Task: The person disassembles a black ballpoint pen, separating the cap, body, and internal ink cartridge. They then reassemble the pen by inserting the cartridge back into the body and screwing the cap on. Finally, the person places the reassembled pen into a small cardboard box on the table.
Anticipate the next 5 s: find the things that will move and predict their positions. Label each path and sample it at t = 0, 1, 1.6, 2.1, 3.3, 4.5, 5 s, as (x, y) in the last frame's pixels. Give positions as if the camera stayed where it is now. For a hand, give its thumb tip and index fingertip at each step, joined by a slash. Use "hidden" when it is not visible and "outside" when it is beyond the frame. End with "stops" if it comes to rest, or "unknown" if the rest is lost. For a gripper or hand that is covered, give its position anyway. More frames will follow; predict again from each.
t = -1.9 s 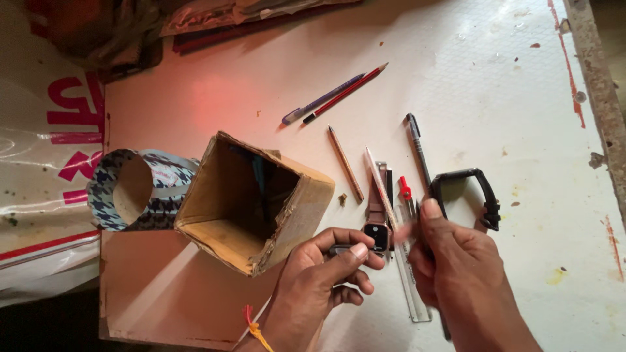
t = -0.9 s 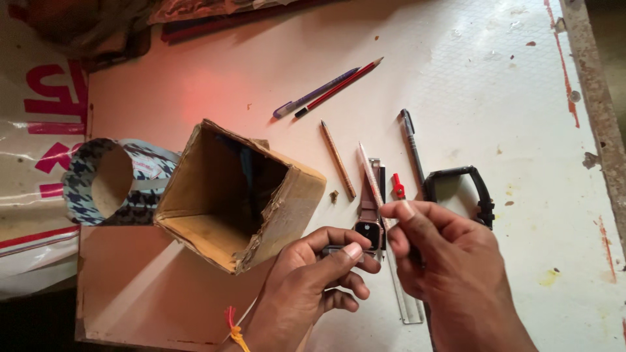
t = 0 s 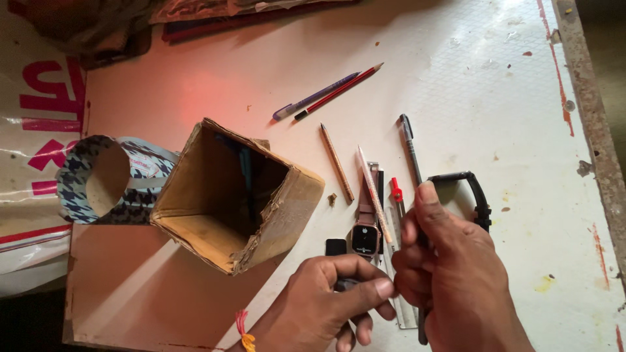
black ballpoint pen body: (423, 266) (413, 237) (417, 250) (400, 247) (405, 228) (427, 262) (418, 260)
translucent pen cap: (352, 286) (354, 287) (346, 273) (337, 269) stops
left hand: (385, 285)/(386, 296) (388, 298)/(390, 298) (373, 273)/(381, 276) (364, 265)/(373, 269) stops
right hand: (436, 204)/(420, 243) (428, 184)/(378, 196) (428, 183)/(384, 222) (400, 202)/(391, 250) (413, 214)/(395, 207) (429, 205)/(400, 239) (421, 212)/(396, 251)

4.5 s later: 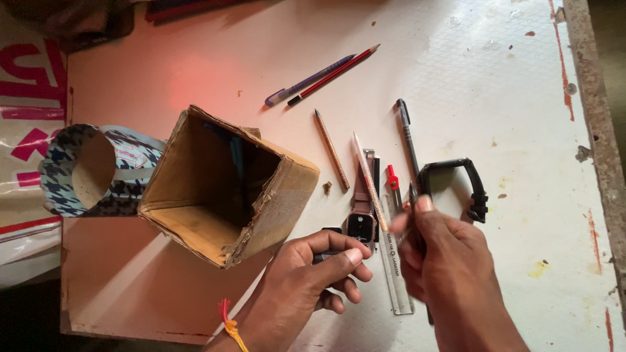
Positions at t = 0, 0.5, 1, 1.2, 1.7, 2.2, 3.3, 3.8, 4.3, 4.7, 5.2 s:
black ballpoint pen body: (421, 250) (411, 249) (414, 246) (424, 255) (411, 253) (407, 246) (401, 229) (395, 226) (401, 228) (402, 238) (396, 229)
translucent pen cap: (329, 257) (330, 259) (330, 258) (330, 260) (328, 258) (327, 257) (324, 240) hidden hidden hidden hidden
left hand: (356, 251)/(366, 258) (355, 252)/(363, 257) (355, 254)/(364, 259) (353, 253)/(364, 261) (353, 252)/(363, 258) (352, 252)/(361, 258) (346, 237)/(361, 235) (342, 220)/(365, 238) (337, 226)/(359, 229) stops
right hand: (423, 193)/(394, 228) (415, 200)/(390, 240) (405, 203)/(397, 237) (428, 200)/(418, 250) (402, 208)/(377, 209) (405, 207)/(387, 231) (392, 199)/(380, 216) (399, 218)/(393, 204) (418, 213)/(392, 219) (408, 196)/(379, 229) (394, 206)/(382, 233)

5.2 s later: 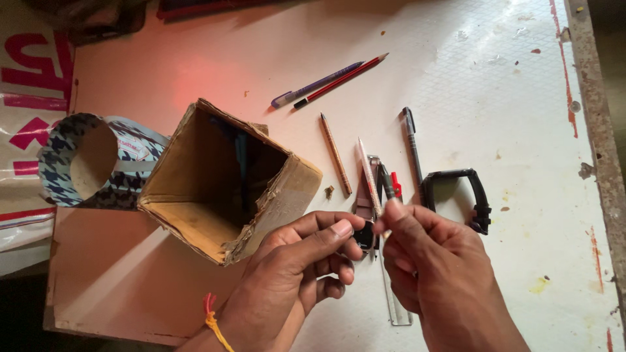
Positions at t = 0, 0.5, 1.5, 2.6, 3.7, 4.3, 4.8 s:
black ballpoint pen body: (401, 233) (401, 233) (383, 231) (399, 238) hidden hidden (411, 245)
left hand: (339, 222)/(361, 227) (339, 223)/(360, 228) (330, 221)/(347, 222) (328, 223)/(348, 226) (329, 224)/(348, 228) (330, 222)/(349, 223) (326, 221)/(345, 223)
right hand: (400, 210)/(386, 236) (396, 208)/(377, 209) (390, 223)/(351, 200) (396, 214)/(377, 213) (429, 196)/(408, 237) (421, 188)/(404, 238) (404, 196)/(393, 224)

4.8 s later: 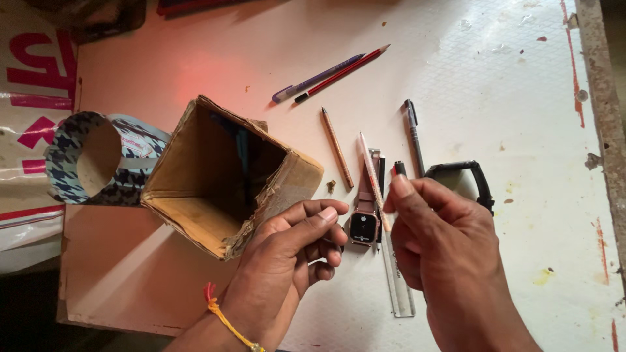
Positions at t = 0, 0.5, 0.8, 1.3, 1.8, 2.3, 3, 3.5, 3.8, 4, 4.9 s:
black ballpoint pen body: (411, 235) (401, 231) (402, 230) (403, 228) (396, 218) (405, 217) (398, 218) (404, 236) (387, 214) (400, 228) (410, 235)
right hand: (404, 186)/(392, 215) (393, 182)/(377, 195) (417, 178)/(408, 231) (384, 173)/(363, 193) (381, 177)/(364, 189) (405, 158)/(383, 214) (406, 165)/(373, 213) (398, 186)/(394, 230) (405, 184)/(380, 206) (382, 183)/(365, 199) (412, 183)/(406, 226)

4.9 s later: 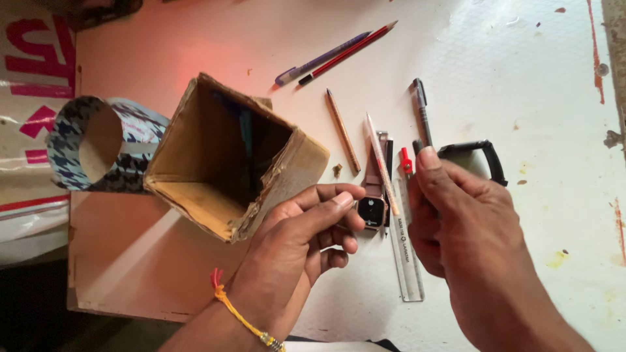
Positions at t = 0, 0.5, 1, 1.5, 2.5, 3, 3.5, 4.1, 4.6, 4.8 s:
black ballpoint pen body: (431, 215) (428, 232) (424, 249) (427, 226) (421, 211) (420, 207) (421, 210) (413, 210) (426, 228) (411, 205)
left hand: (341, 198)/(362, 199) (338, 196)/(357, 199) (338, 198)/(357, 200) (364, 214)/(387, 217) (360, 213)/(383, 214) (357, 213)/(379, 214) stops
right hand: (433, 161)/(427, 206) (414, 157)/(398, 189) (421, 160)/(386, 182) (421, 160)/(392, 167) (421, 155)/(391, 166) (445, 158)/(413, 159) (435, 172)/(407, 181) (433, 151)/(391, 182) (431, 159)/(410, 209) (421, 174)/(394, 180)

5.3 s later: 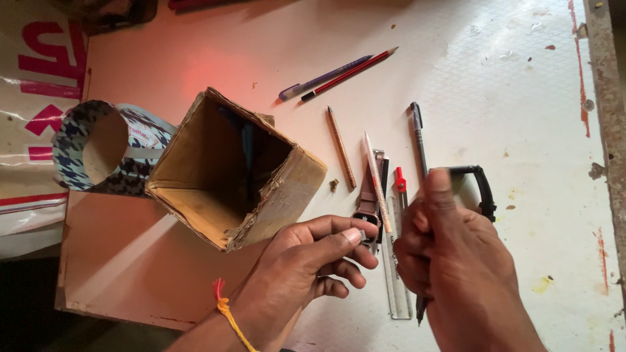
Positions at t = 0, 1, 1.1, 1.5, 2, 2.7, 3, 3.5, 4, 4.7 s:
black ballpoint pen body: (426, 252) (423, 222) (433, 228) (417, 214) (417, 208) (421, 216) (425, 221) (426, 220) (418, 208) (413, 209)
translucent pen cap: (350, 237) (351, 233) (351, 232) (354, 245) (346, 247) (347, 250) (346, 250) (345, 248) (335, 239) (323, 237)
left hand: (351, 231)/(373, 235) (351, 228)/(373, 230) (352, 228)/(373, 228) (363, 240)/(383, 241) (369, 250)/(375, 246) (371, 253)/(377, 251) (370, 252)/(375, 250) (369, 249)/(374, 248) (359, 236)/(366, 240) (350, 232)/(352, 236)
right hand: (445, 173)/(422, 221) (432, 188)/(413, 190) (457, 179)/(420, 195) (434, 185)/(419, 185) (419, 190)/(410, 187) (418, 192)/(409, 191) (415, 192)/(406, 189) (418, 191)/(407, 190) (391, 209)/(388, 200) (383, 218)/(384, 216)

